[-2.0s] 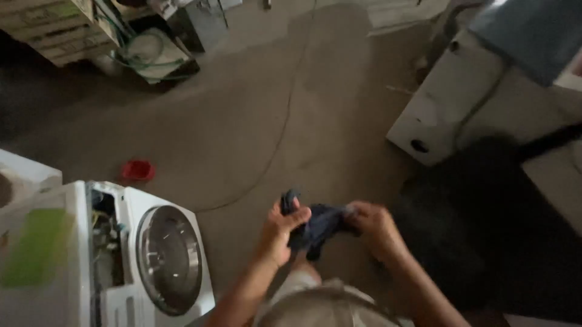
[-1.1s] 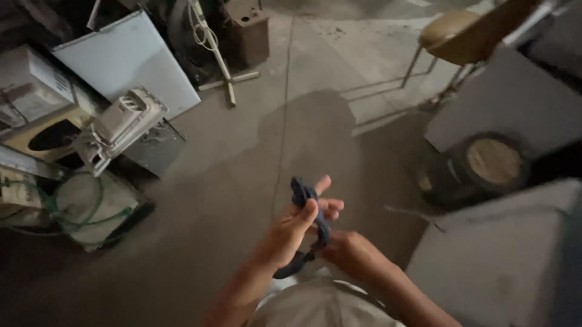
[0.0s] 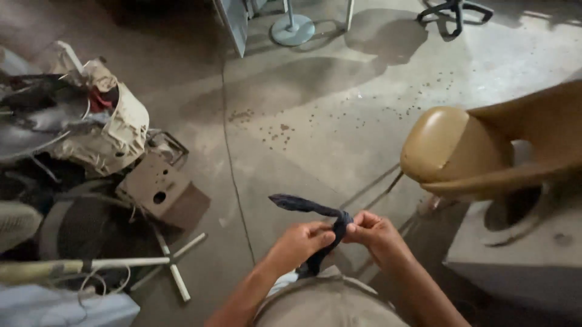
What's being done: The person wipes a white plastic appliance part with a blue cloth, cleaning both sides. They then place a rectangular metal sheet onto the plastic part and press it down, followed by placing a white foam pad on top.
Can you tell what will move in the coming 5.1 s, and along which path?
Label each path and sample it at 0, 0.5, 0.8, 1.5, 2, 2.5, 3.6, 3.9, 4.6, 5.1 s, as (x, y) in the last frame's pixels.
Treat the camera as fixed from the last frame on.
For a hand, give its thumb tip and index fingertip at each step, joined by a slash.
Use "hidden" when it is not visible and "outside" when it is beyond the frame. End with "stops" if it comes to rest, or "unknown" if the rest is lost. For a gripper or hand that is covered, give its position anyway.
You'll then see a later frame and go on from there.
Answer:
dark blue cloth: (336, 223) (374, 50) outside outside outside outside outside outside outside outside
left hand: (334, 235)/(338, 232) (375, 37)/(369, 41) (423, 1)/(422, 2) outside outside outside outside outside outside outside
right hand: (348, 227)/(355, 230) (394, 52)/(395, 58) outside/(429, 4) outside outside outside outside outside outside outside

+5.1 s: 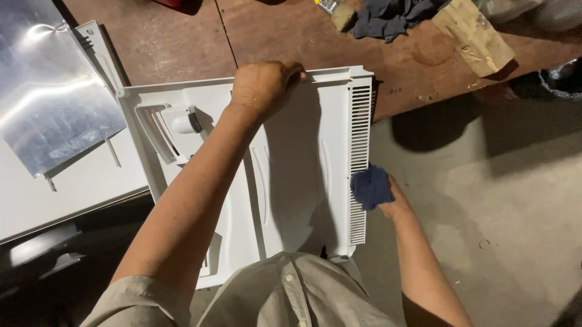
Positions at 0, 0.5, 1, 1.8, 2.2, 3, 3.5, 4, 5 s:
dark blue cloth: (371, 187) (379, 163) (383, 262) (324, 128) (311, 162) (300, 197) (334, 225) (332, 193) (358, 93)
white plastic panel with slotted grille edge: (255, 177) (261, 174) (256, 173) (279, 183) (280, 182) (285, 178) (288, 175) (284, 179) (278, 183)
left hand: (304, 74)/(296, 75) (311, 83)/(299, 86) (305, 84)/(299, 87) (313, 88)/(320, 86) (315, 86)/(314, 101) (318, 83)/(319, 94) (321, 85)/(327, 90) (318, 81)/(320, 92) (312, 78)/(316, 90)
right hand: (365, 163)/(364, 165) (373, 157)/(369, 156) (400, 267)/(379, 268) (335, 135)/(344, 115) (290, 202)/(285, 184) (301, 225)/(285, 222) (327, 252)/(321, 235) (337, 204)/(330, 203) (372, 115)/(366, 96)

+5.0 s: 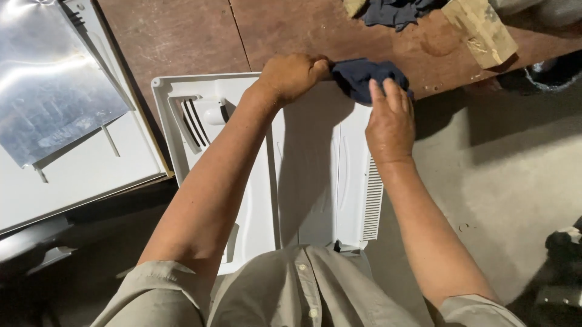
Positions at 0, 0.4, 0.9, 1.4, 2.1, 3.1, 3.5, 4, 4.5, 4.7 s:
dark blue cloth: (366, 78) (399, 76) (416, 81) (352, 86) (256, 126) (233, 83) (200, 122) (193, 98) (221, 122) (210, 134)
white plastic panel with slotted grille edge: (275, 170) (275, 165) (273, 165) (274, 156) (284, 157) (274, 156) (272, 156) (290, 158) (285, 158) (277, 163)
left hand: (322, 61)/(323, 74) (320, 60)/(324, 73) (322, 64)/(326, 65) (155, 138)/(157, 124) (198, 215)/(201, 205) (202, 218)/(205, 209) (207, 220)/(208, 210) (230, 224)/(226, 213) (237, 225)/(232, 212) (233, 229)/(228, 215)
right hand: (379, 101)/(373, 82) (388, 100)/(388, 88) (432, 77)/(432, 68) (356, 107)/(355, 91) (272, 155)/(260, 145) (223, 75)/(225, 72) (216, 153)/(198, 135) (214, 125)/(217, 116) (202, 113)/(216, 102) (227, 159)/(238, 148)

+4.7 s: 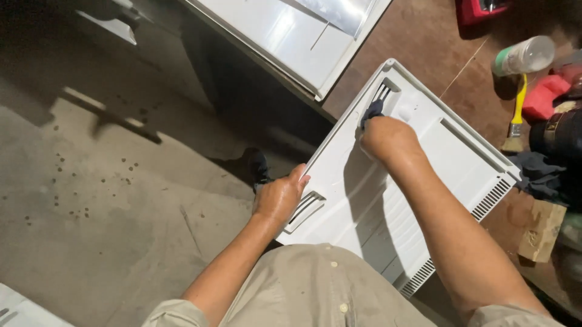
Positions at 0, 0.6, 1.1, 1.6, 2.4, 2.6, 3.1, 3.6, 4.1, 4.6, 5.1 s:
dark blue cloth: (373, 112) (348, 144) (338, 153) (339, 157) (347, 200) (380, 185) (385, 192) (340, 215) (352, 183) (320, 172) (345, 170)
white plastic panel with slotted grille edge: (396, 177) (398, 174) (400, 173) (401, 173) (405, 174) (402, 177) (404, 181) (407, 177) (408, 177) (405, 178) (404, 173)
left hand: (307, 180)/(303, 167) (308, 180)/(303, 167) (309, 180)/(305, 168) (308, 181)/(303, 169) (308, 178)/(306, 174) (307, 177)/(303, 173) (311, 179)/(308, 175) (309, 178)/(309, 174) (288, 208)/(293, 200) stops
right hand: (364, 138)/(371, 139) (330, 164)/(338, 143) (340, 142)/(355, 122) (346, 123)/(361, 105) (348, 216)/(346, 193) (392, 167)/(394, 151) (396, 167)/(408, 164) (344, 203)/(345, 195) (356, 177)/(351, 167) (326, 187)/(327, 191) (345, 194)/(346, 195)

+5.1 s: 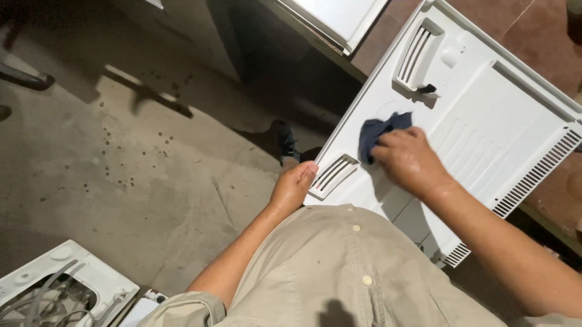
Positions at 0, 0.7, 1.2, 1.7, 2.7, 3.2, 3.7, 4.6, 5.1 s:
dark blue cloth: (377, 133) (355, 159) (345, 155) (399, 154) (328, 195) (396, 153) (408, 139) (393, 184) (526, 117)
white plastic panel with slotted grille edge: (446, 134) (452, 136) (454, 141) (453, 144) (454, 140) (450, 136) (449, 143) (447, 139) (445, 146)
left hand: (317, 167)/(318, 163) (322, 159)/(323, 162) (322, 157)/(321, 165) (323, 159)/(316, 173) (322, 155)/(317, 168) (326, 156)/(319, 169) (324, 157)/(316, 172) (321, 159)/(313, 174) (321, 154)/(312, 170)
right hand: (377, 158)/(378, 160) (343, 190)/(349, 160) (363, 176)/(360, 164) (423, 156)/(422, 155) (328, 221)/(326, 207) (376, 183)/(375, 181) (382, 167)/(376, 159) (366, 213)/(370, 216) (462, 128)/(489, 104)

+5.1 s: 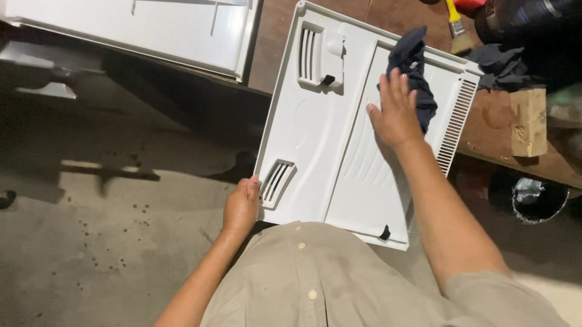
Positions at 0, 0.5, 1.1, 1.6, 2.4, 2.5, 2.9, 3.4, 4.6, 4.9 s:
dark blue cloth: (414, 77) (375, 123) (397, 159) (382, 223) (425, 171) (425, 169) (502, 182) outside (378, 287) (455, 317)
white plastic panel with slotted grille edge: (361, 127) (361, 132) (355, 131) (355, 132) (357, 126) (359, 128) (401, 132) outside (373, 163) (376, 171)
left hand: (255, 176)/(258, 192) (256, 173)/(257, 187) (253, 171)/(254, 183) (250, 171)/(250, 180) (256, 171)/(256, 180) (255, 170)/(255, 178) (282, 180)/(287, 189) (356, 83)/(382, 78) (210, 162)/(256, 160) (220, 169)/(252, 166)
right hand: (369, 106)/(383, 77) (366, 143)/(368, 126) (396, 180)/(393, 173) (387, 236)/(377, 230) (437, 160)/(452, 156) (421, 163)/(435, 161) (513, 175)/(527, 168) outside (407, 309)/(384, 288) outside/(487, 319)

